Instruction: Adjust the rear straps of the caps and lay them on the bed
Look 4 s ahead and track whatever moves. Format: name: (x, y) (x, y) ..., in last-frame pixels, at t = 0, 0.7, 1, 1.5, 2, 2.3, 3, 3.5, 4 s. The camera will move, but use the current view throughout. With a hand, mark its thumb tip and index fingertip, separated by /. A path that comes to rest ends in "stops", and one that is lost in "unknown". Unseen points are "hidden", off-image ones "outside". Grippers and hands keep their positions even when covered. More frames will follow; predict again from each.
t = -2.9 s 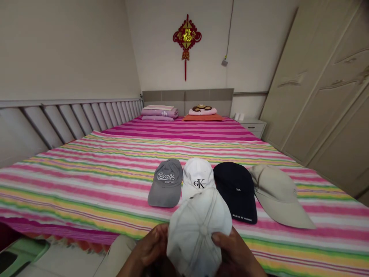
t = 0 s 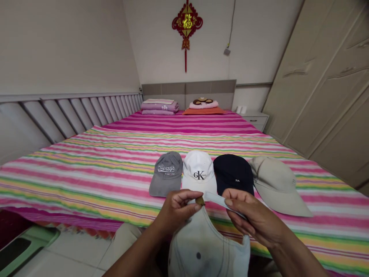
pale blue denim cap: (206, 248) (208, 249) (208, 251) (208, 252) (208, 252) (207, 252) (206, 253) (207, 256) (208, 258)
left hand: (201, 206)/(202, 194) (198, 205)/(204, 196) (200, 209)/(208, 197) (198, 209)/(208, 193) (200, 212)/(210, 196) (203, 214)/(211, 196) (204, 214)/(210, 195) (204, 216)/(207, 192) (208, 218)/(207, 206)
right hand: (223, 197)/(229, 208) (218, 205)/(221, 212) (215, 204)/(217, 213) (215, 201)/(222, 214) (214, 204)/(219, 215) (212, 203)/(218, 214) (210, 205)/(217, 216) (209, 206)/(217, 218) (208, 205)/(216, 222)

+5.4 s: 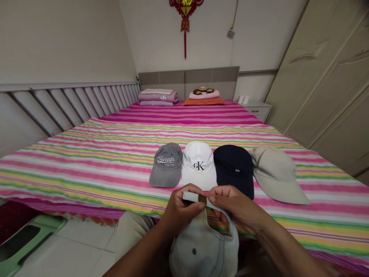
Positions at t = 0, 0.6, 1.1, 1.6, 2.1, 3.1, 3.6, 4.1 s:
pale blue denim cap: (204, 245) (203, 244) (203, 248) (203, 246) (206, 235) (206, 218) (225, 223) (239, 224)
left hand: (206, 205)/(203, 197) (197, 197)/(204, 194) (204, 206)/(204, 208) (201, 198)/(198, 202) (193, 187)/(194, 191) unknown
right hand: (207, 197)/(213, 208) (207, 198)/(213, 206) (210, 202)/(217, 210) (215, 191)/(217, 204) (222, 192)/(217, 197) (255, 209)/(240, 210) (254, 188)/(245, 186) (283, 211)/(266, 203)

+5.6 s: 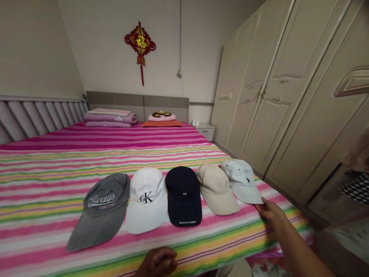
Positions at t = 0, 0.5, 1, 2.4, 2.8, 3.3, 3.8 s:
left hand: (171, 257)/(176, 258) (172, 265)/(176, 261) (173, 267)/(177, 262) (122, 249)/(123, 248) (94, 247)/(93, 249) (98, 245)/(93, 248) (98, 249)/(96, 249)

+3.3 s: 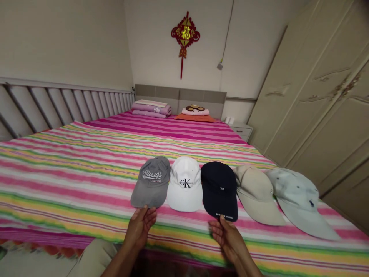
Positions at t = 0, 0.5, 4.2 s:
left hand: (149, 207)/(147, 208) (149, 209)/(148, 209) (170, 217)/(171, 214)
right hand: (216, 212)/(216, 221) (244, 219)/(245, 224) (250, 235)/(255, 254)

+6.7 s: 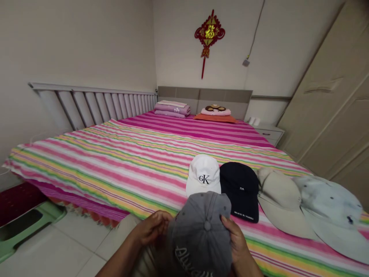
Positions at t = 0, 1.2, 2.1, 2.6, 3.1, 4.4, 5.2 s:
gray Always cap: (200, 237) (185, 266) (185, 266) (189, 269) (187, 269) (189, 270) (197, 253)
left hand: (166, 216)/(172, 221) (197, 237)/(192, 233) (197, 231)/(193, 236) (198, 234)/(196, 241) (197, 232)/(192, 239) (194, 238)/(192, 239) (182, 241)/(188, 234)
right hand: (221, 217)/(215, 217) (200, 234)/(194, 224) (206, 233)/(199, 239) (202, 232)/(196, 225) (201, 239)/(190, 229) (199, 237)/(197, 223) (210, 229)/(215, 239)

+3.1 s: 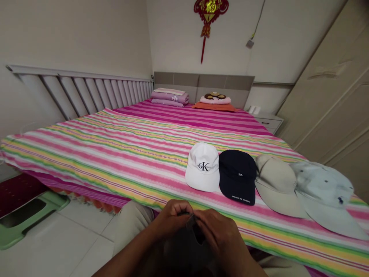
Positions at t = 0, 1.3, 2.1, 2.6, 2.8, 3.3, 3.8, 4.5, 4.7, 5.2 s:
gray Always cap: (188, 249) (190, 250) (198, 234) (172, 211) (159, 182) (152, 157) (149, 160) stops
white CK cap: (203, 167) (203, 167) (203, 167) (203, 167) (203, 167) (203, 167) (202, 163) (195, 214) (200, 225) (202, 241)
left hand: (197, 215)/(192, 221) (194, 221)/(192, 222) (182, 223)/(188, 217) (144, 202)/(148, 193) (136, 179)/(137, 170) (135, 163)/(138, 159) (135, 163)/(132, 161) (172, 187)/(176, 180) (178, 196)/(183, 188) (190, 203)/(192, 202)
right hand: (201, 221)/(191, 212) (199, 219)/(197, 207) (209, 212)/(214, 220) (219, 194)/(211, 194) (216, 198)/(211, 199) (215, 199)/(212, 200) (209, 180)/(210, 183) (209, 245)/(203, 221) (232, 214)/(211, 200) (214, 207)/(210, 214)

